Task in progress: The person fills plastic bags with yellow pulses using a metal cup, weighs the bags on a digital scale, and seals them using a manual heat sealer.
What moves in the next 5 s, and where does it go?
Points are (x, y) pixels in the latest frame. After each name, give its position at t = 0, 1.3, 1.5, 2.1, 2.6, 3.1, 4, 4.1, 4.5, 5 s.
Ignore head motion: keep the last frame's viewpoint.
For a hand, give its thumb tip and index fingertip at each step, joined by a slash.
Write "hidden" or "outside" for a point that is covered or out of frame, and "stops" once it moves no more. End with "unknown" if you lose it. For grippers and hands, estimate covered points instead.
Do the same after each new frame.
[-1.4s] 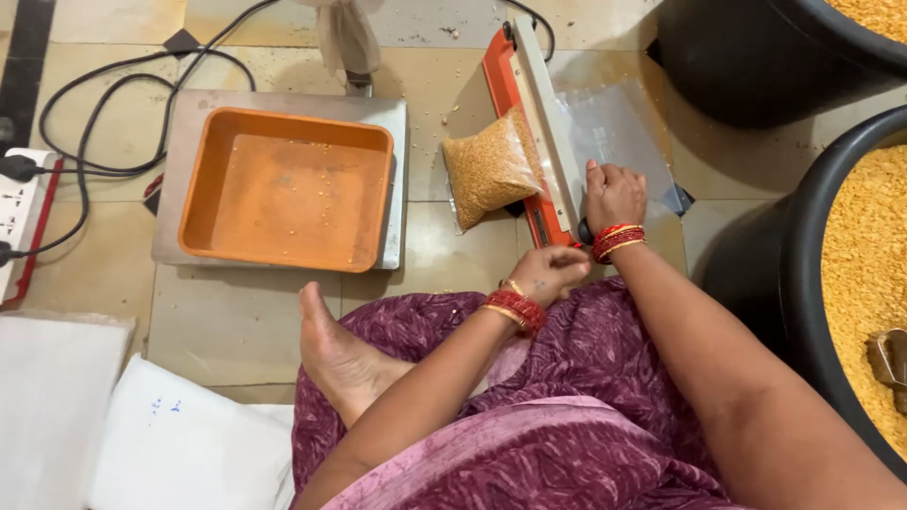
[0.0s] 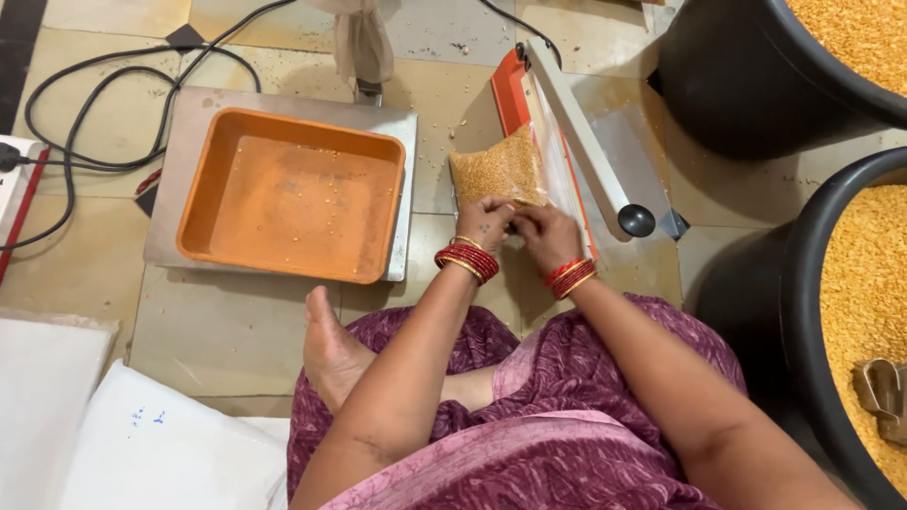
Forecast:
sealed plastic bag of yellow pulses: (499, 176) (536, 354) (554, 149) (510, 356) hidden hidden hidden hidden hidden hidden
clear plastic bag: (628, 159) (628, 159) (628, 159) (628, 159) (628, 159) (628, 159) (621, 139) (645, 144) (576, 185) (530, 267)
left hand: (512, 207)/(514, 205) (527, 306)/(498, 289) (534, 151)/(517, 127) (490, 298)/(489, 289) outside (208, 399)/(199, 387) (509, 247)/(513, 232) (506, 249)/(511, 233) (533, 249)/(568, 215) (482, 257)/(480, 232)
right hand: (517, 219)/(521, 212) (573, 335)/(538, 339) (601, 197)/(589, 133) (531, 311)/(513, 318) outside (641, 220)/(628, 224) (626, 176)/(628, 182) (668, 154)/(675, 160) (543, 244)/(541, 208) (572, 241)/(563, 229)

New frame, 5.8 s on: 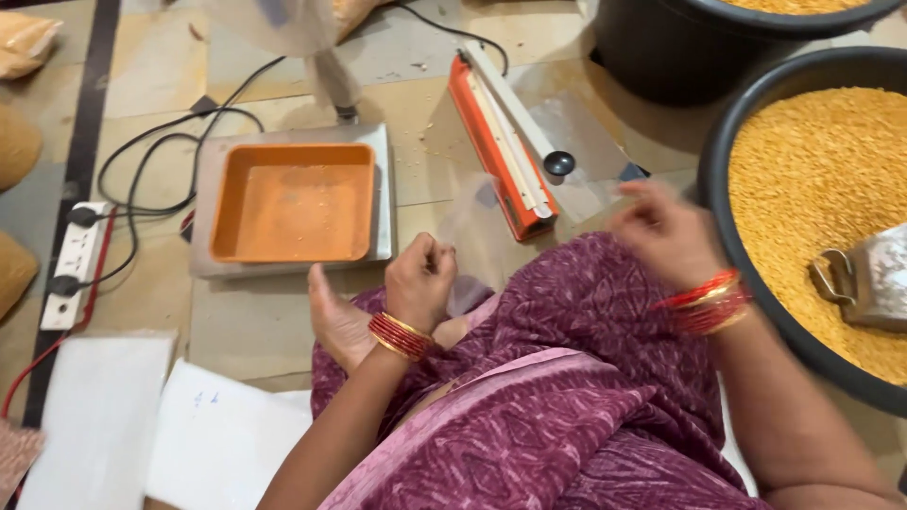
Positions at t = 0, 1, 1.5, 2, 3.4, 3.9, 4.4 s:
clear plastic bag: (479, 238) (445, 231) (435, 233) (452, 202) (349, 142) (317, 171) (316, 185)
metal cup with handle: (872, 279) hidden hidden (682, 218) hidden hidden (354, 140)
left hand: (449, 249)/(436, 261) (454, 264)/(466, 245) (453, 269)/(465, 239) (468, 227)/(481, 203) (350, 176)/(318, 111) (351, 185)/(332, 129) (359, 197)/(334, 137)
right hand: (626, 226)/(628, 192) (814, 268)/(812, 256) unknown

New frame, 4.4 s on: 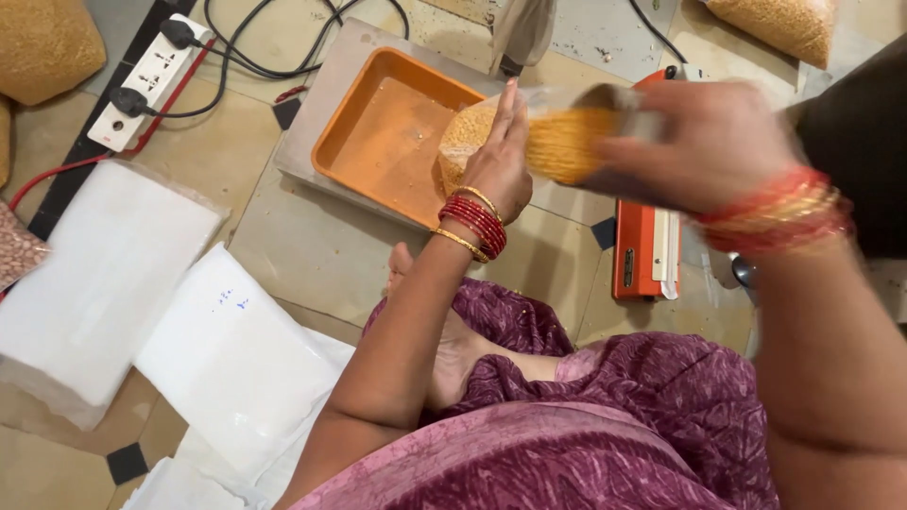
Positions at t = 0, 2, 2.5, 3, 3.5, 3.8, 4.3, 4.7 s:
clear plastic bag: (475, 142) (492, 164) (492, 164) (492, 164) (492, 164) (492, 164) (494, 140) (560, 146)
left hand: (507, 176)/(517, 94) (581, 318)/(574, 303) (589, 328)/(580, 314) (591, 328)/(585, 309) (582, 320)/(572, 304) (582, 270)/(596, 245) (519, 181)/(505, 183) (599, 108)/(559, 103)

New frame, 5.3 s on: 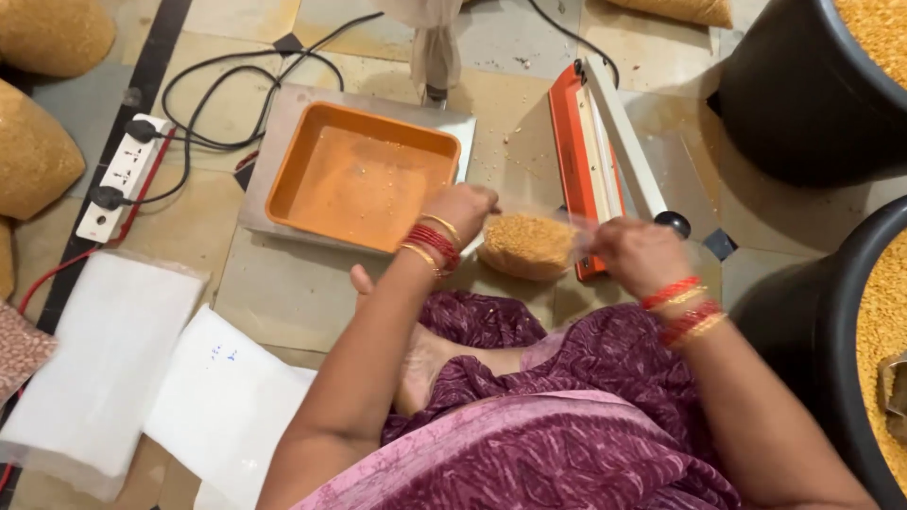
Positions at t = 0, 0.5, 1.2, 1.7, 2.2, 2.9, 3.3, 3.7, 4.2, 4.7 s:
clear plastic bag: (529, 241) (527, 247) (505, 246) (530, 219) (564, 205) (563, 191) (554, 200) stops
orange heat sealer with grey lever: (599, 159) (599, 159) (599, 159) (599, 159) (599, 159) (599, 159) (599, 159) (610, 175) (598, 184) (597, 183)
left hand: (487, 214)/(487, 211) (498, 217)/(502, 220) (480, 210)/(479, 213) (543, 308)/(538, 288) (531, 276)/(537, 251) (520, 268)/(527, 243) (509, 263)/(519, 248) (512, 267)/(528, 247) (529, 275)/(526, 247) (562, 263)/(545, 216)
right hand: (593, 250)/(592, 236) (571, 246)/(571, 236) (521, 272)/(537, 231) (550, 214)/(571, 214) (618, 205)/(620, 207) (612, 158)/(622, 160) (622, 162)/(622, 164) (664, 211)/(670, 202) (620, 225)/(640, 219) (618, 222)/(636, 220)

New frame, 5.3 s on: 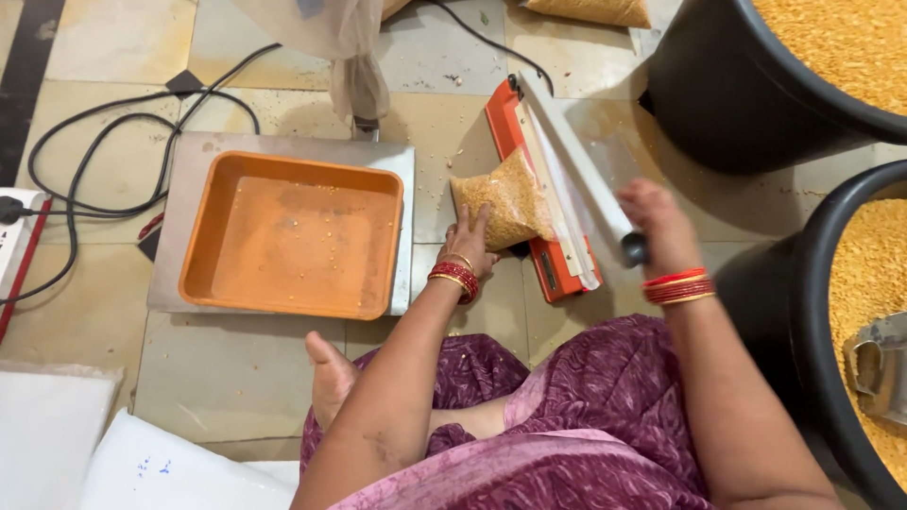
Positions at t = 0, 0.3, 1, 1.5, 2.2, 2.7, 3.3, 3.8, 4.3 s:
clear plastic bag: (505, 203) (507, 204) (492, 204) (505, 199) (513, 212) (577, 266) hidden hidden hidden
clear plastic bag: (618, 163) (618, 163) (618, 163) (618, 163) (618, 163) (618, 163) (618, 163) (618, 163) (614, 208)
left hand: (497, 262)/(485, 202) (504, 255)/(484, 197) (497, 257)/(483, 197) (477, 243)/(487, 192) (478, 199)/(497, 189) (441, 190)/(476, 216) (473, 226)/(473, 236) (481, 240)/(479, 242) (490, 255)/(483, 261)
right hand: (635, 192)/(624, 189) (582, 218)/(583, 212) (484, 173)/(519, 143) (522, 233)/(518, 253) (542, 158)/(519, 167) (633, 243)/(614, 241) outside (729, 242)/(729, 223) (593, 266)/(608, 253)

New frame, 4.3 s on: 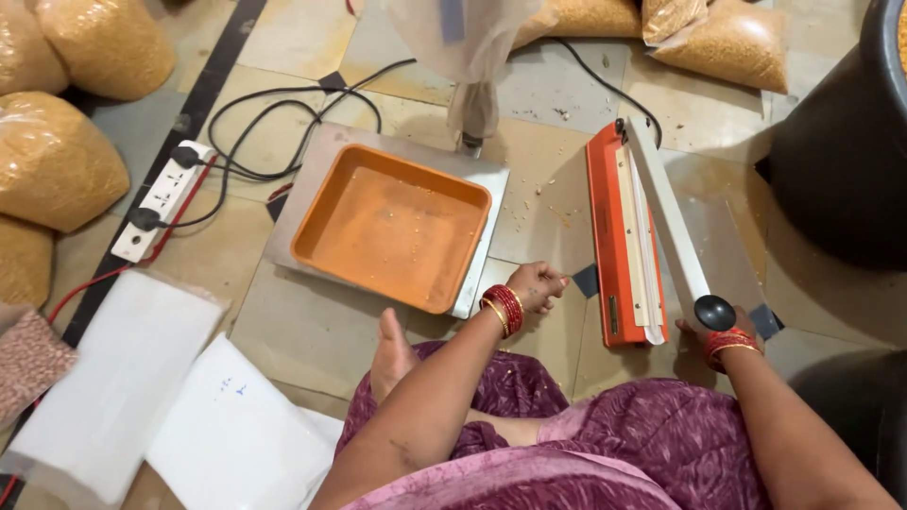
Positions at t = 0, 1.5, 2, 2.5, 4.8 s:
clear plastic bag: (716, 262) (614, 225) (619, 225) (564, 235) (583, 266)
left hand: (567, 280)/(560, 284) (576, 247)/(537, 223) (553, 255)/(555, 236) (543, 272)/(578, 228) (550, 285)/(587, 234)
right hand: (679, 319)/(701, 309) (634, 256)/(624, 252) (639, 253)/(623, 238) (571, 287)/(569, 276) outside

